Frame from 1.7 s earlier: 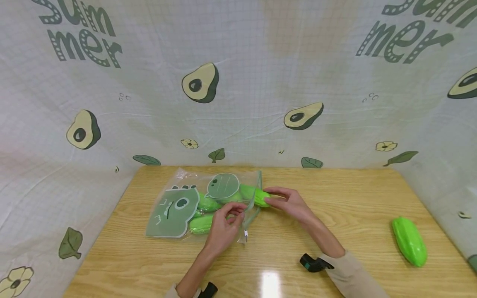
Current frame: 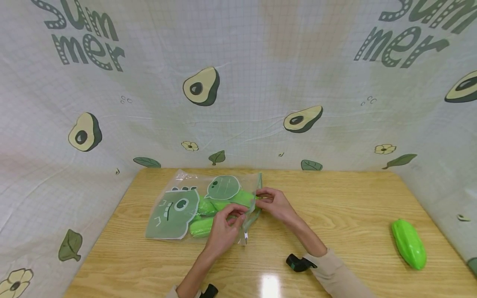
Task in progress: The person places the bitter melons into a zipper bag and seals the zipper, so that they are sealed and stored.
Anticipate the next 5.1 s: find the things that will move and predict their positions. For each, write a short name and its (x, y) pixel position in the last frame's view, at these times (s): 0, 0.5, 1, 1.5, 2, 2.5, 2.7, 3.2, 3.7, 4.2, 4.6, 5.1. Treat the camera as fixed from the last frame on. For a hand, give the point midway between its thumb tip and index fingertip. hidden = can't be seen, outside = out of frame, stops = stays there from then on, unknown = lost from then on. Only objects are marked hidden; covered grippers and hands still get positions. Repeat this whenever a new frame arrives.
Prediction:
green bitter melon: (239, 199) (237, 198) (235, 197) (233, 197) (232, 197) (231, 195) stops
right hand: (254, 200) (252, 201) (251, 200) (249, 199) (247, 198) (245, 196) (245, 196) (244, 197) (246, 198) (253, 201) (255, 201) (259, 203)

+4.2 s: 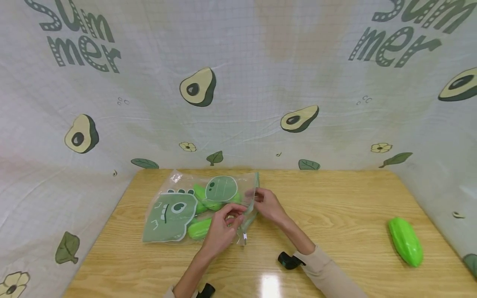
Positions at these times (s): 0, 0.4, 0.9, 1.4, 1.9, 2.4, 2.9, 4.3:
right hand: (250, 201) (253, 201) (257, 203) (265, 205) (275, 208) (282, 210) (292, 212) (327, 220)

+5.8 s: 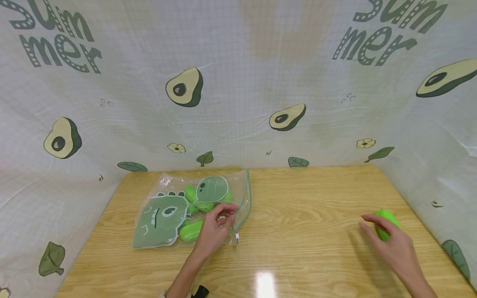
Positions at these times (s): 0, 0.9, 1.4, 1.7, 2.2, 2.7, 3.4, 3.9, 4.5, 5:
green bitter melon: (388, 227) (391, 231) (394, 238) (395, 239) (396, 240) (394, 238) (392, 235) (388, 233) (379, 228) (366, 221)
right hand: (367, 224) (394, 233) (405, 238) (405, 239) (407, 241) (408, 242) (409, 243) (408, 242) (397, 233) (384, 225)

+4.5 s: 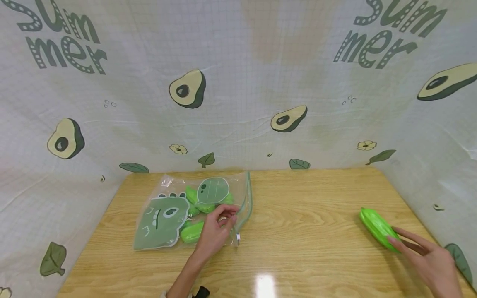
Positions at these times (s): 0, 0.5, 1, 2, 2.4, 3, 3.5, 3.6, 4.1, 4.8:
green bitter melon: (381, 230) (368, 223) (355, 217) (330, 208) (322, 206) (308, 204) (297, 202) (295, 202) (283, 200) (270, 201)
right hand: (399, 235) (386, 227) (372, 223) (345, 213) (336, 210) (321, 207) (310, 205) (308, 204) (296, 203) (282, 204)

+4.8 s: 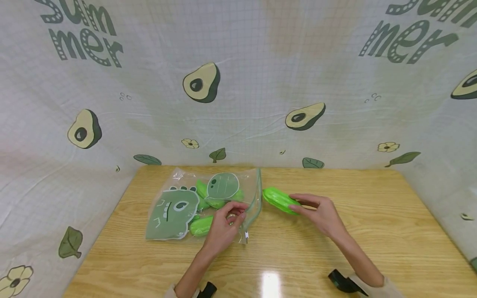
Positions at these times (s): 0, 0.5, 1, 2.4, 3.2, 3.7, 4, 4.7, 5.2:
green bitter melon: (282, 201) (274, 203) (265, 204) (255, 205) (251, 205) (246, 203) (243, 202) (239, 199) (236, 198)
right hand: (294, 205) (283, 206) (274, 207) (260, 206) (256, 205) (257, 201) (257, 201) (252, 197) (251, 195)

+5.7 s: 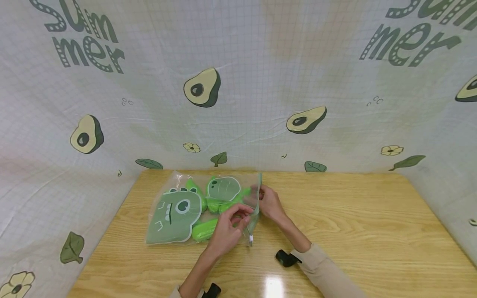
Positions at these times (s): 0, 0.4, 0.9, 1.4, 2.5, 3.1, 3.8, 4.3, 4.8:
left hand: (253, 218) (254, 221) (256, 225) (257, 225) (259, 236) (257, 249) (257, 262) (262, 270) (264, 272)
right hand: (250, 196) (250, 195) (252, 198) (258, 203) (271, 208) (278, 218) (279, 233) (276, 245) (266, 256)

